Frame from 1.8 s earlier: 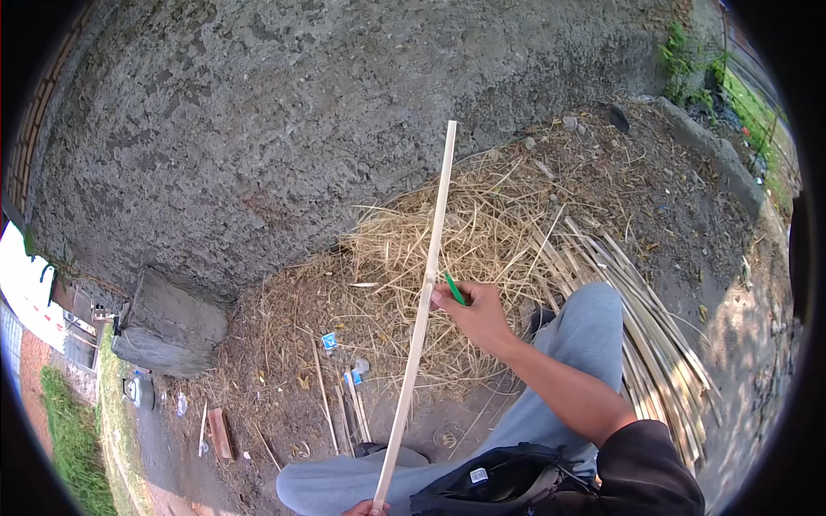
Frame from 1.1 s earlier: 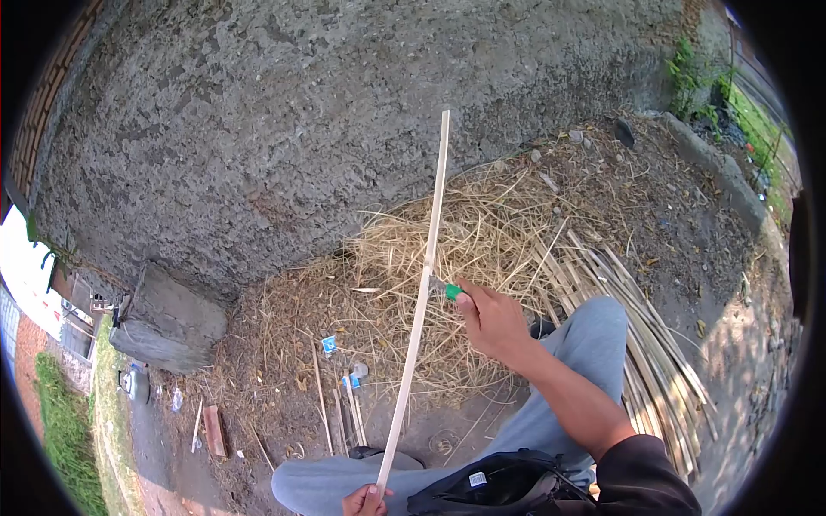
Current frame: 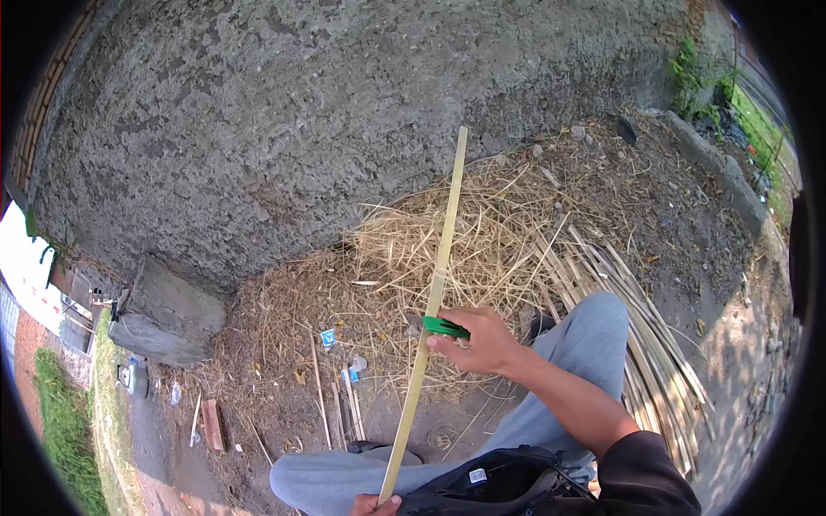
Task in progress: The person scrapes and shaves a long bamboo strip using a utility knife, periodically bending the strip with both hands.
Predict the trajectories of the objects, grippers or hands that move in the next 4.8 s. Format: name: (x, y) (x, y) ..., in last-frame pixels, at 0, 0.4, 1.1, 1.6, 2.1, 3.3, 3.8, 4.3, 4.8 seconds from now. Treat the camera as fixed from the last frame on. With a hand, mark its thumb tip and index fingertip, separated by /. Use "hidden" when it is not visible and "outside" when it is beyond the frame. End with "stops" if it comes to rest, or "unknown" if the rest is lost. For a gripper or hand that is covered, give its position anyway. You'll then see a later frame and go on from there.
long bamboo strip: (419, 365) (432, 346) (426, 304) (435, 305) (435, 296) (395, 342) (412, 352) (422, 354) (431, 377)
green utility knife: (447, 328) (465, 290) (531, 251) (541, 250) (511, 236) (405, 384) (421, 338) (441, 299) (466, 282)
left hand: (397, 496)/outside (403, 482)/(399, 481) (340, 384)/(324, 375) (348, 376)/(336, 371) (358, 394)/(366, 403) (385, 404)/(400, 422) (399, 413)/(411, 432) (400, 433)/(409, 453) (395, 470)/(400, 480)
right hand: (431, 346)/(438, 315) (446, 310)/(449, 307) (516, 232)/(520, 236) (531, 231)/(536, 234) (507, 244)/(494, 239) (404, 390)/(398, 375) (413, 352)/(416, 339) (435, 301)/(440, 290) (461, 284)/(464, 276)

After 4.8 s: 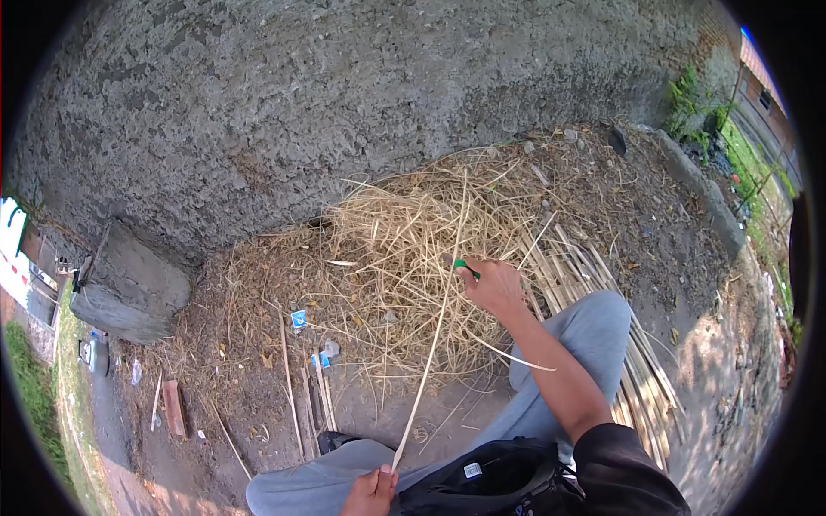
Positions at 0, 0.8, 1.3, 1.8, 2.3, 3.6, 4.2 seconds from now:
long bamboo strip: (427, 369) (397, 356) (378, 347) (409, 303) (404, 317) (444, 322) (423, 354)
green utility knife: (467, 268) (453, 291) (441, 309) (427, 355) (419, 368) (493, 248) (492, 294)

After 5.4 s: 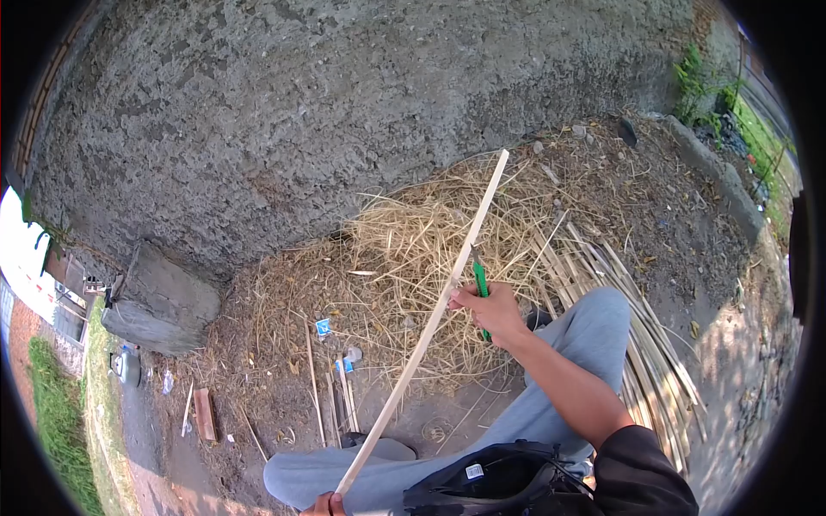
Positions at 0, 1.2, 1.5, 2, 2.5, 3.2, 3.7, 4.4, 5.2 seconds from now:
long bamboo strip: (418, 352) (425, 368) (421, 379) (410, 377) (391, 315) (416, 310) (411, 313) (397, 295) (410, 317)
green utility knife: (481, 290) (495, 284) (492, 282) (491, 285) (539, 249) (563, 256) (563, 257) (543, 256) (548, 260)
left hand: (335, 496)/(334, 494) (329, 504)/(328, 503) (329, 507)/(333, 510) (321, 504)/(325, 511) (282, 392)/(271, 384) (345, 351)/(337, 339) (341, 351)/(318, 333) (302, 343)/(292, 335) (330, 367)/(316, 360)
right hand: (456, 291)/(457, 299) (467, 275)/(473, 290) (466, 278)/(470, 290) (462, 280)/(470, 288) (521, 224)/(527, 235) (551, 230)/(557, 232) (548, 230)/(558, 234) (543, 225)/(540, 238) (549, 230)/(543, 242)

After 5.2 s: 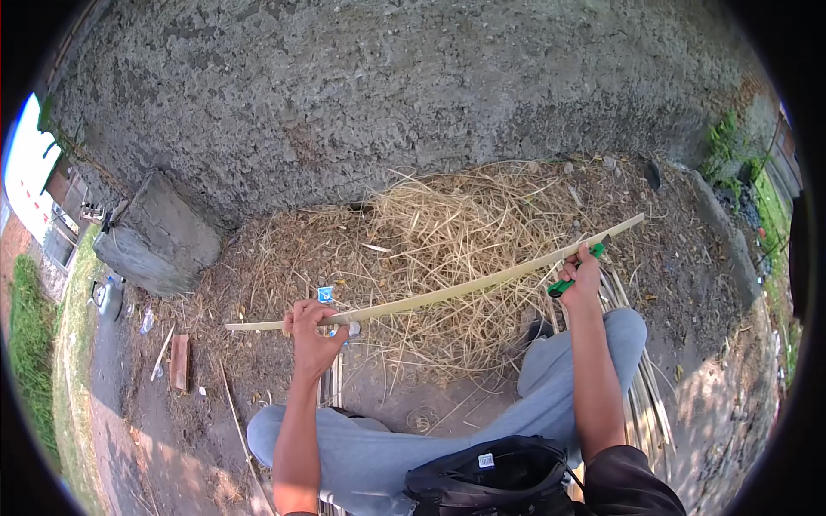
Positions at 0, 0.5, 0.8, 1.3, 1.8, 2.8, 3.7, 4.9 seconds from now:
long bamboo strip: (445, 294) (455, 292) (460, 285) (428, 291) (398, 298) (427, 305) (434, 299) (422, 290)
green utility knife: (578, 268) (580, 264) (585, 251) (473, 325) (441, 346) (451, 353) (458, 343) (460, 259)
left hand: (349, 332)/(337, 321) (367, 334)/(357, 330) (358, 337)/(354, 335) (385, 357)/(404, 379) (414, 363)/(403, 365) (417, 360)/(428, 362) (424, 357)/(434, 364) (414, 344)/(425, 354)
right hand: (584, 241)/(577, 251) (592, 231)/(583, 240) (591, 223)/(582, 224) (474, 324)/(471, 306) (434, 354)/(436, 335) (446, 352)/(458, 350) (453, 337)/(458, 338) (457, 258)/(460, 260)

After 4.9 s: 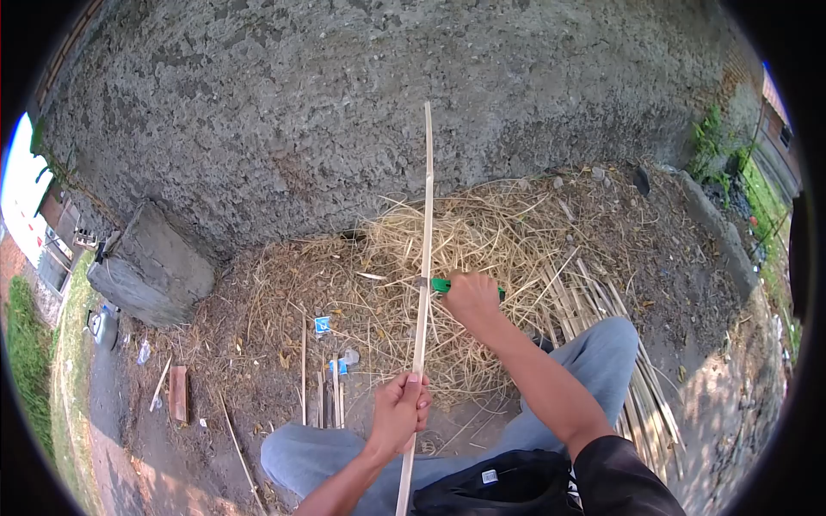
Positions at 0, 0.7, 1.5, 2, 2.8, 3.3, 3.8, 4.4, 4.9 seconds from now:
long bamboo strip: (422, 322) (445, 339) (427, 346) (422, 332) (406, 332) (412, 329) (419, 330) (421, 329) (440, 344)
green utility knife: (457, 288) (492, 253) (478, 254) (539, 239) (434, 382) (444, 384) (450, 339) (455, 281) (489, 235)
left hand: (417, 376)/(428, 385) (420, 435)/(429, 442) (409, 436)/(415, 452) (391, 444)/(403, 446) (399, 392)/(411, 406) (410, 395)/(424, 409) (413, 397)/(419, 410) (411, 403)/(419, 419) (411, 445)/(415, 454)
right hand: (454, 286)/(458, 288) (485, 255)/(489, 257) (476, 254)/(479, 257) (538, 246)/(544, 246) (435, 384)/(436, 379) (441, 379)/(448, 379) (452, 339)/(455, 338) (455, 284)/(460, 286) (484, 235)/(488, 238)

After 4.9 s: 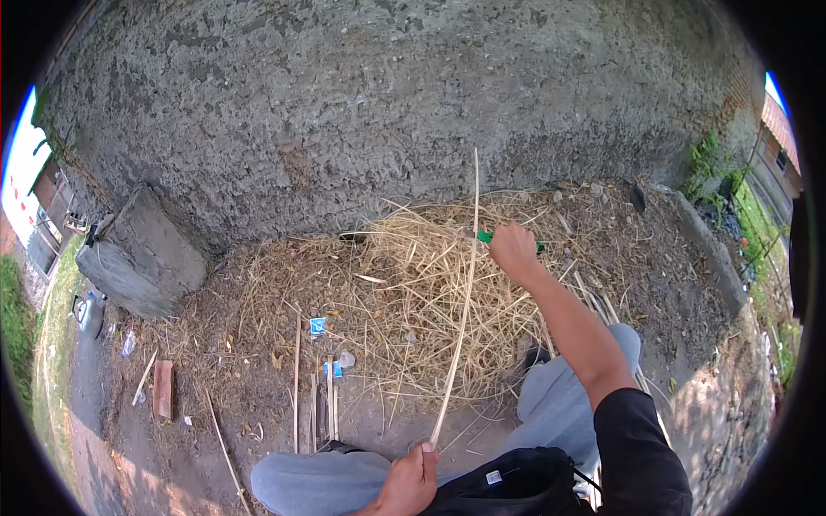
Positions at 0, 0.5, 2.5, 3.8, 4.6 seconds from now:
long bamboo strip: (460, 346) (439, 347) (428, 353) (458, 289) (449, 288)
green utility knife: (502, 241) (486, 248) (548, 263) (591, 252) (595, 254)
left hand: (431, 448)/(430, 458) (409, 444)/(408, 458) outside (322, 358)/(305, 353) (341, 341)/(326, 334)
right hand: (498, 241)/(501, 244) (483, 249)/(486, 251) (524, 238)/(518, 264) (585, 220)/(578, 227) (593, 223)/(585, 223)

